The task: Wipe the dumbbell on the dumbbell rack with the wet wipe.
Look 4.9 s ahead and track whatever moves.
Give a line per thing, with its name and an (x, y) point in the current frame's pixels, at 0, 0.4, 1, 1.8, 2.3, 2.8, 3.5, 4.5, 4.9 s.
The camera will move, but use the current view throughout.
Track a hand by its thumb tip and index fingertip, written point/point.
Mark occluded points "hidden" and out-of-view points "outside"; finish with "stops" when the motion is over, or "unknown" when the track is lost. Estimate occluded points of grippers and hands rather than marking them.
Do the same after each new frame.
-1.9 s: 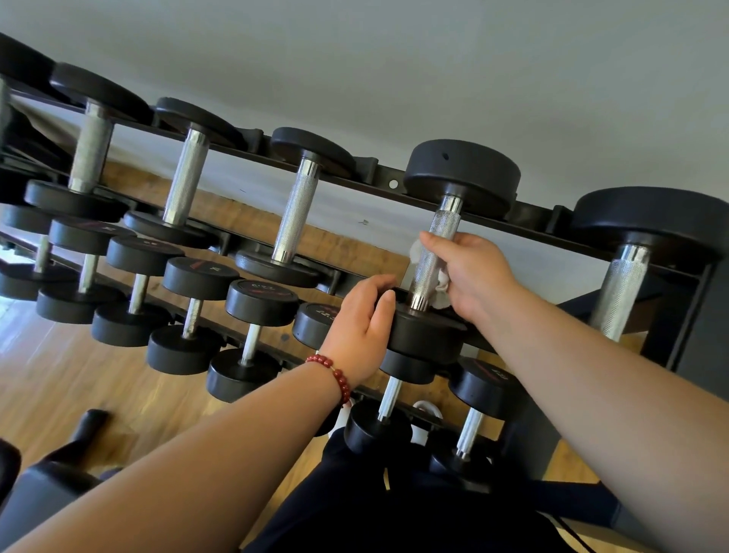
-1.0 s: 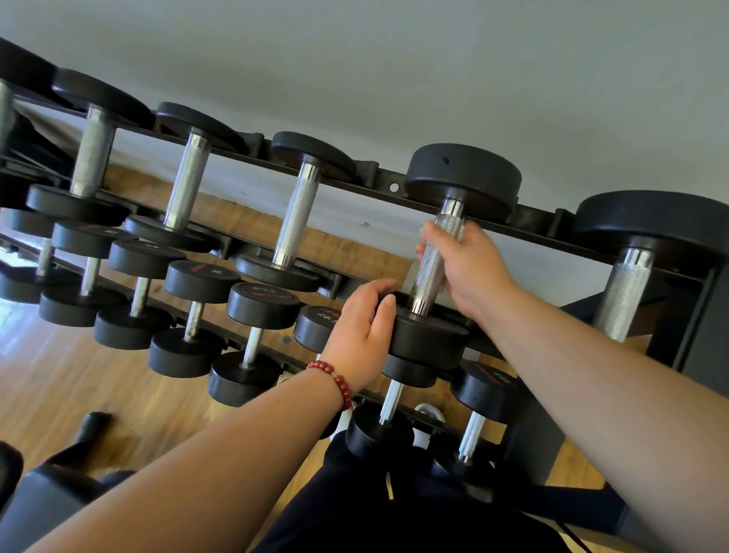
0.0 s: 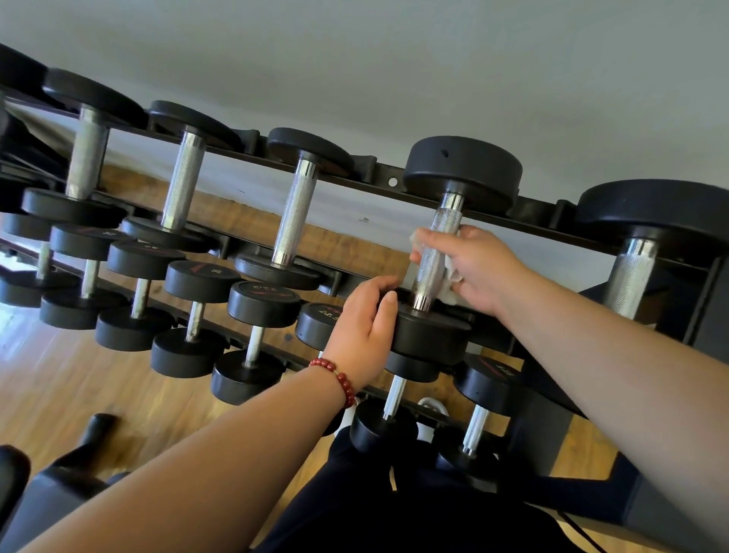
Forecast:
white wet wipe: (439, 262) (440, 251) (431, 283) (432, 270) (432, 287) (459, 277) (388, 262) (386, 236) (397, 233)
left hand: (393, 293)/(400, 279) (393, 292)/(400, 280) (392, 292)/(402, 281) (393, 291)/(401, 280) (390, 293)/(403, 283) (398, 293)/(395, 271) (371, 244)/(388, 240) (386, 236)/(377, 200) (400, 242)/(395, 204)
right hand: (410, 231)/(416, 232) (414, 230)/(418, 231) (411, 267)/(405, 254) (407, 263)/(408, 243) (410, 284)/(401, 267) (437, 269)/(436, 254) (401, 261)/(393, 247) (410, 240)/(416, 226) (420, 243)/(417, 234)

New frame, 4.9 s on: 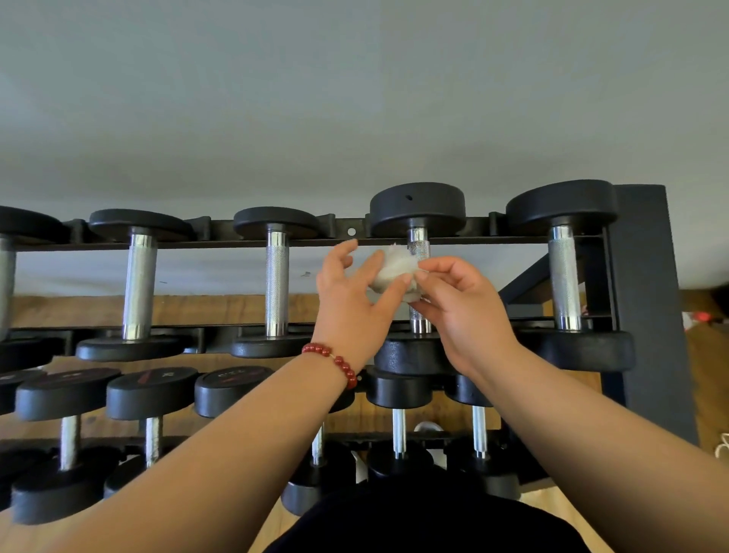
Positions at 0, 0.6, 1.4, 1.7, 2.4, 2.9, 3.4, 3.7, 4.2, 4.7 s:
white wet wipe: (395, 270) (391, 259) (404, 241) (400, 237) (401, 240) (406, 255) (403, 244) (404, 240) (406, 242) (396, 243)
left hand: (403, 277)/(382, 247) (396, 256)/(386, 237) (423, 236)/(424, 254) (424, 227)/(427, 242) (440, 231)/(436, 246) (417, 243)/(418, 246) (430, 245)/(426, 254) (423, 236)/(429, 249) (425, 232)/(429, 244) (411, 232)/(416, 242)
right hand: (418, 273)/(416, 266) (431, 279)/(426, 272) (435, 291)/(429, 284) (431, 293)/(427, 291) stops

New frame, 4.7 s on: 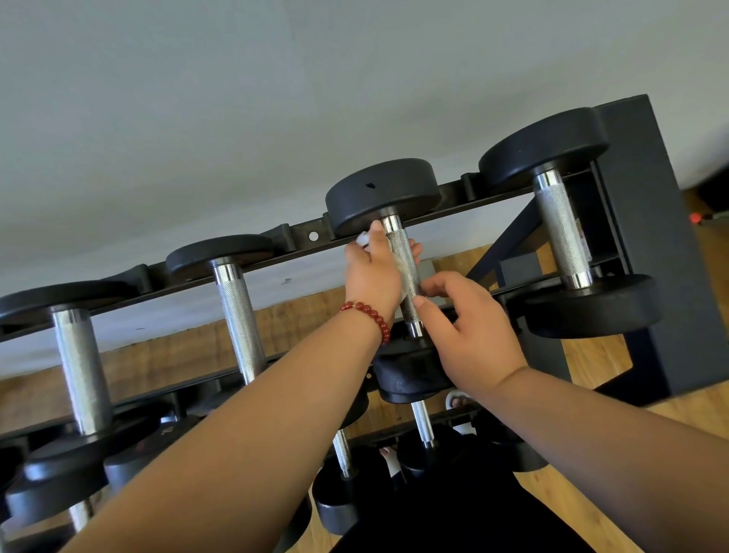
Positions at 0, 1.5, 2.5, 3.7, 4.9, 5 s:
white wet wipe: (366, 239) (384, 255) (400, 300) (405, 321) (397, 346) (405, 357)
left hand: (379, 222)/(388, 232) (411, 240)/(409, 254) (432, 273)/(409, 284) (419, 310)/(411, 317) (397, 340)/(397, 308) (405, 350)/(401, 313)
right hand: (418, 297)/(414, 292) (404, 309)/(415, 283) (421, 322)/(430, 284) (427, 318)/(432, 287) (446, 308)/(435, 290) (451, 314)/(433, 305)

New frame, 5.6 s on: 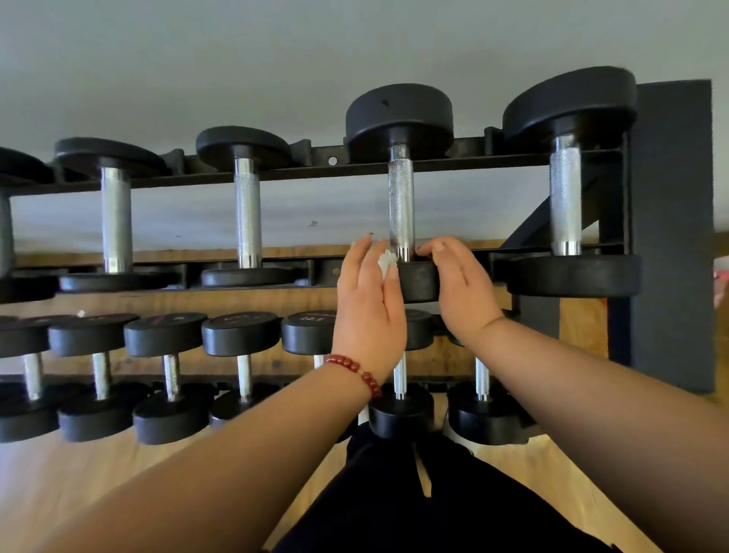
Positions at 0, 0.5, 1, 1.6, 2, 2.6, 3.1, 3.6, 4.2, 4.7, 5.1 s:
white wet wipe: (387, 263) (382, 260) (416, 271) (417, 257) (423, 263) (391, 295) (386, 281) (428, 258) (429, 261) (435, 263) (421, 264)
left hand: (391, 269)/(385, 241) (378, 261)/(375, 231) (418, 273)/(405, 244) (419, 257)/(401, 227) (430, 272)/(411, 229) (362, 270)/(375, 243) (366, 257)/(390, 242) (371, 256)/(389, 233) stops
right hand: (438, 246)/(415, 261) (438, 247)/(418, 261) (437, 246)/(420, 262) (439, 247)/(420, 264) (444, 251)/(424, 265) (399, 301)/(390, 268) (383, 295)/(388, 255) (429, 270)/(445, 236) (430, 267)/(438, 243) (435, 272)/(451, 244) (410, 275)/(422, 236)

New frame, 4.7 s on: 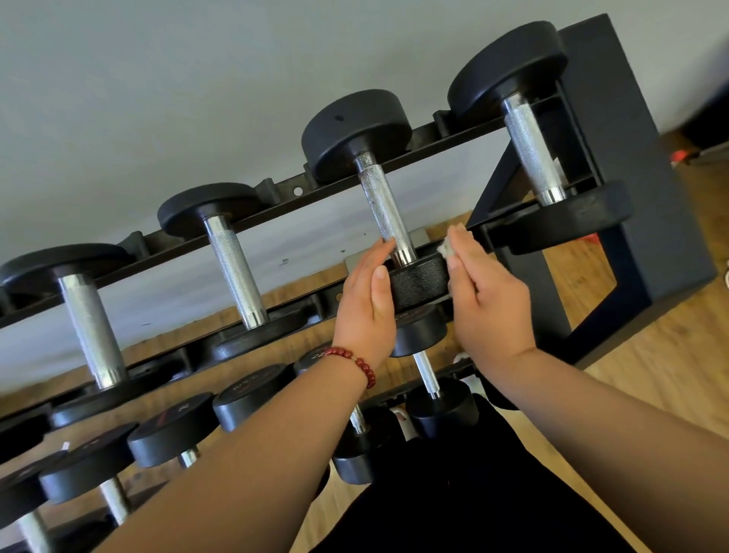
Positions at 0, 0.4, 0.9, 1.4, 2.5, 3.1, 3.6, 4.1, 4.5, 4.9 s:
white wet wipe: (447, 250) (435, 255) (397, 180) (347, 138) (353, 93) (382, 97) (377, 94) (369, 118) (345, 126) (339, 119)
left hand: (381, 266)/(393, 239) (385, 264)/(392, 239) (344, 203)/(331, 166) (319, 124)/(316, 104) (327, 108)/(323, 92) (326, 106)/(325, 102) (327, 103)/(324, 98) (302, 139)/(304, 120) (296, 145)/(308, 123) (289, 148)/(303, 125)
right hand: (451, 257)/(454, 226) (430, 269)/(425, 228) (409, 190)/(386, 159) (345, 130)/(321, 108) (359, 89)/(342, 70) (386, 108)/(379, 62) (378, 96)/(363, 66) (377, 128)/(351, 103) (351, 131)/(323, 124) (347, 141)/(318, 131)

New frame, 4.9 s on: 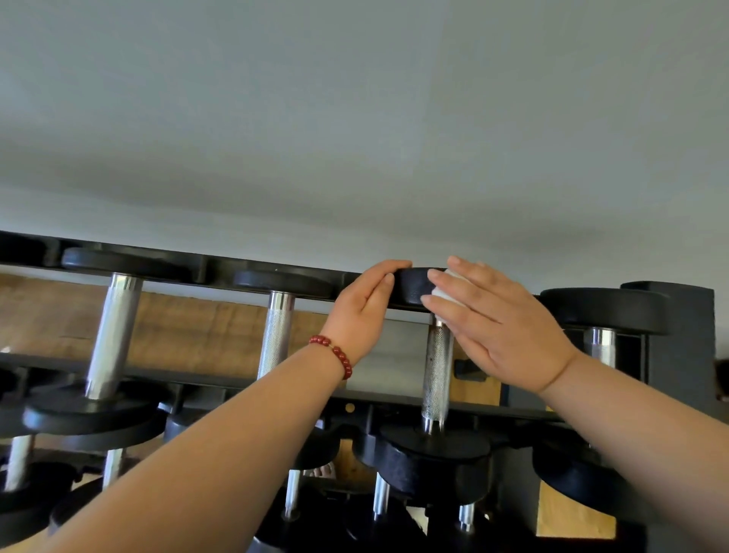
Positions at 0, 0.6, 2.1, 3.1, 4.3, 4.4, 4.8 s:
white wet wipe: (448, 290) (431, 290) hidden hidden hidden hidden hidden
left hand: (386, 277)/(409, 265) (399, 292)/(406, 259) (589, 428)/(571, 376) (586, 411)/(573, 389) (600, 443)/(587, 411) stops
right hand: (444, 311)/(423, 288) (433, 306)/(419, 272) (622, 414)/(616, 376) (615, 411)/(597, 389) (621, 405)/(592, 380) (614, 383)/(592, 351) (615, 403)/(590, 372)

